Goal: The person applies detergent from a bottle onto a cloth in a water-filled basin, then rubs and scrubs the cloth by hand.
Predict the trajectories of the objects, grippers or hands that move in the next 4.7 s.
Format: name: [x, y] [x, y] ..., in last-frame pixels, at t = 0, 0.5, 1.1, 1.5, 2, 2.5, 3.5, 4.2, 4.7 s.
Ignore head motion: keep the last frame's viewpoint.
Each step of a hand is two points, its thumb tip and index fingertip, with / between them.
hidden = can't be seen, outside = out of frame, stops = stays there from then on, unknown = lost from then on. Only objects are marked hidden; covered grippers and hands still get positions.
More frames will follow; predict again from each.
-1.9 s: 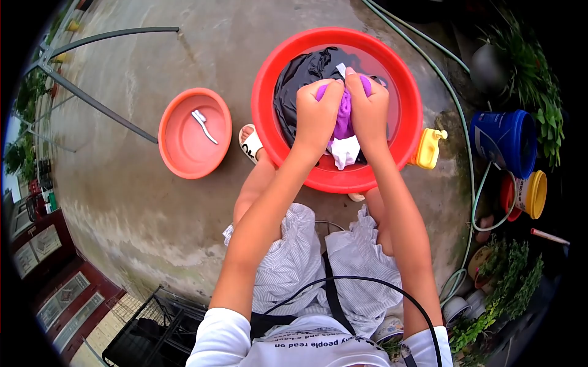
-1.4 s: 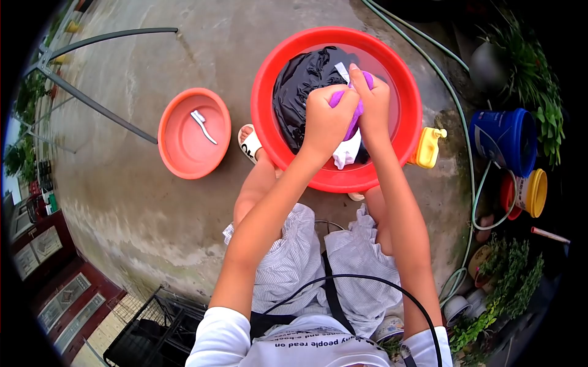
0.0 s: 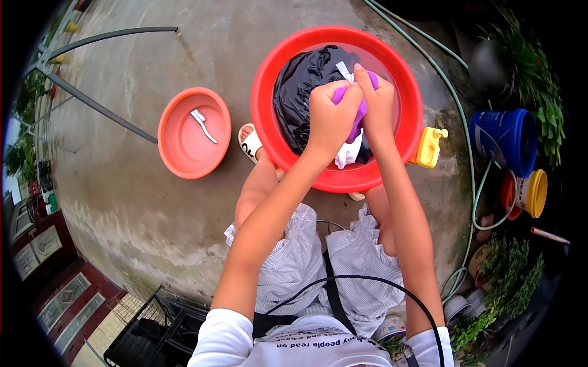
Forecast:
purple and white cloth: [356, 108] [360, 105] [355, 107] [318, 101] [346, 109] [357, 99] [340, 112] [357, 103] [324, 111]
left hand: [357, 89]/[356, 108] [360, 96]/[357, 114] [351, 92]/[351, 109] [308, 66]/[305, 85] [339, 83]/[336, 103] [362, 102]/[355, 122] [333, 77]/[334, 97] [359, 101]/[356, 120] [316, 68]/[318, 88]
right hand: [357, 67]/[356, 91] [358, 67]/[362, 93] [354, 67]/[357, 95] [305, 111]/[320, 124] [350, 68]/[349, 96] [355, 66]/[359, 94] [343, 70]/[347, 99] [353, 65]/[356, 91] [321, 90]/[331, 113]

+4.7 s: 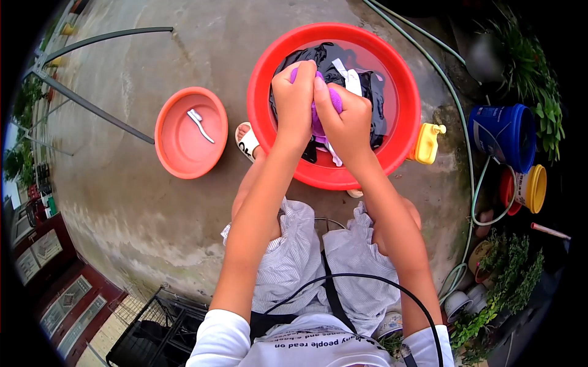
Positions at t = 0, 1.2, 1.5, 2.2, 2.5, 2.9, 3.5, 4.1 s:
purple and white cloth: [318, 108] [321, 108] [353, 97] [328, 106] [333, 105] [317, 98] [312, 95] [315, 108]
left hand: [309, 65]/[312, 85] [313, 68]/[311, 86] [352, 93]/[348, 112] [317, 69]/[318, 89] [326, 72]/[326, 91] [306, 65]/[308, 83] [303, 63]/[303, 78] [308, 70]/[310, 88]
right hand: [314, 87]/[326, 110] [317, 87]/[325, 111] [353, 62]/[354, 90] [332, 69]/[336, 96] [336, 64]/[341, 91] [305, 93]/[319, 110] [305, 95]/[318, 116] [313, 88]/[324, 109]

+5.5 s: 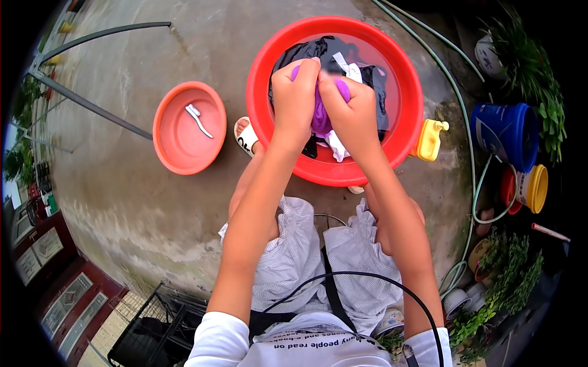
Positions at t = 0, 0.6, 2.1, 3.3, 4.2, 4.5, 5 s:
purple and white cloth: [321, 106] [315, 99] [353, 96] [329, 103] [353, 91] [324, 97] [333, 98]
left hand: [314, 63]/[315, 83] [305, 60]/[306, 78] [354, 85]/[349, 105] [319, 63]/[318, 84] [349, 75]/[343, 95] [316, 53]/[317, 72] [324, 59]/[323, 80]
right hand: [319, 79]/[325, 102] [310, 88]/[319, 111] [354, 54]/[355, 84] [331, 72]/[331, 99] [352, 55]/[353, 81] [324, 72]/[325, 100] [340, 63]/[341, 92]

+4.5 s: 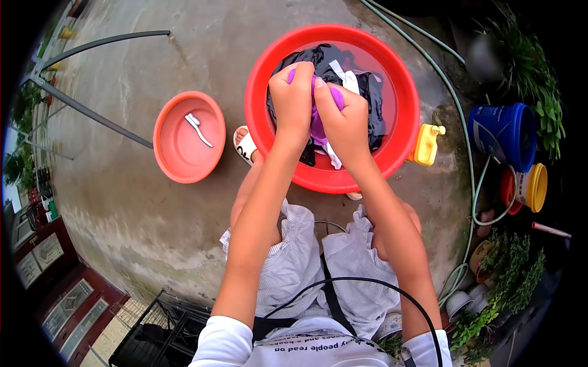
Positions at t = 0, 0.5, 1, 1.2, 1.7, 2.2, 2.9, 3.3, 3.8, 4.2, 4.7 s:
purple and white cloth: [318, 108] [327, 109] [344, 108] [312, 106] [330, 112] [339, 106] [336, 114] [336, 115] [328, 117] [307, 106] [332, 111]
left hand: [310, 65]/[310, 84] [317, 71]/[317, 92] [341, 87]/[335, 107] [304, 66]/[303, 83] [323, 82]/[321, 103] [339, 100]/[335, 119] [333, 90]/[330, 113] [332, 88]/[333, 108] [322, 93]/[333, 103] [294, 69]/[297, 90] [324, 77]/[328, 101]
right hand: [317, 84]/[319, 111] [332, 75]/[334, 103] [344, 65]/[346, 94] [310, 93]/[319, 118] [332, 71]/[335, 100] [336, 70]/[338, 97] [338, 73]/[337, 100] [339, 75]/[337, 102] [331, 73]/[334, 99] [303, 98]/[313, 120] [334, 68]/[338, 97]

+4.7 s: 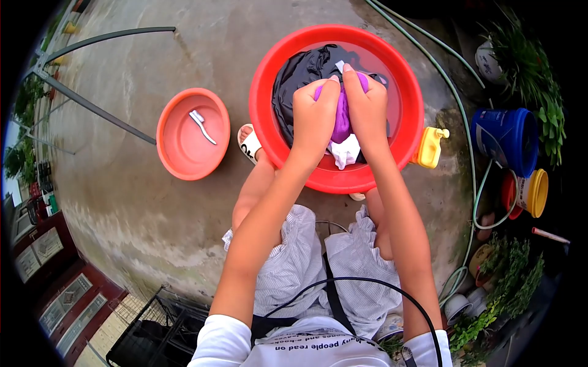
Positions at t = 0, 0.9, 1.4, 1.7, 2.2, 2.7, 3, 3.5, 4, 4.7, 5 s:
purple and white cloth: [342, 112] [327, 111] [318, 112] [345, 111] [321, 113] [314, 109] [348, 103] [324, 111] [313, 109] [321, 108] [349, 108]
left hand: [334, 78]/[339, 102] [321, 68]/[324, 91] [308, 67]/[308, 92] [339, 85]/[342, 106] [314, 69]/[316, 90] [303, 66]/[305, 87] [346, 91]/[345, 114] [313, 69]/[317, 91] [305, 64]/[307, 82] [312, 68]/[314, 89] [344, 86]/[345, 108]
right hand: [345, 69]/[348, 98] [331, 76]/[331, 102] [320, 89]/[323, 116] [348, 67]/[351, 96] [323, 83]/[330, 111] [317, 89]/[325, 116] [345, 68]/[348, 97] [328, 78]/[332, 108] [314, 91]/[320, 116] [323, 85]/[333, 112] [352, 65]/[356, 96]

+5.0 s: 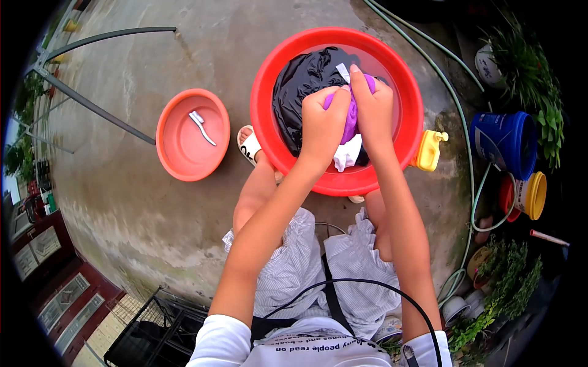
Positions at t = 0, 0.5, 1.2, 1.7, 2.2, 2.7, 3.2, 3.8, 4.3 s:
purple and white cloth: [351, 112] [354, 106] [349, 108] [347, 111] [324, 113] [318, 111] [340, 112] [352, 102] [339, 113]
left hand: [346, 90]/[347, 111] [355, 98]/[351, 120] [346, 94]/[345, 114] [340, 85]/[340, 106] [315, 73]/[317, 94] [307, 69]/[310, 92] [334, 84]/[333, 106] [356, 100]/[352, 119] [333, 80]/[334, 102]
right hand: [354, 69]/[357, 100] [355, 70]/[357, 99] [350, 69]/[352, 99] [351, 70]/[351, 100] [330, 83]/[333, 111] [323, 88]/[329, 115] [344, 72]/[346, 102] [351, 70]/[355, 98] [342, 77]/[344, 107]

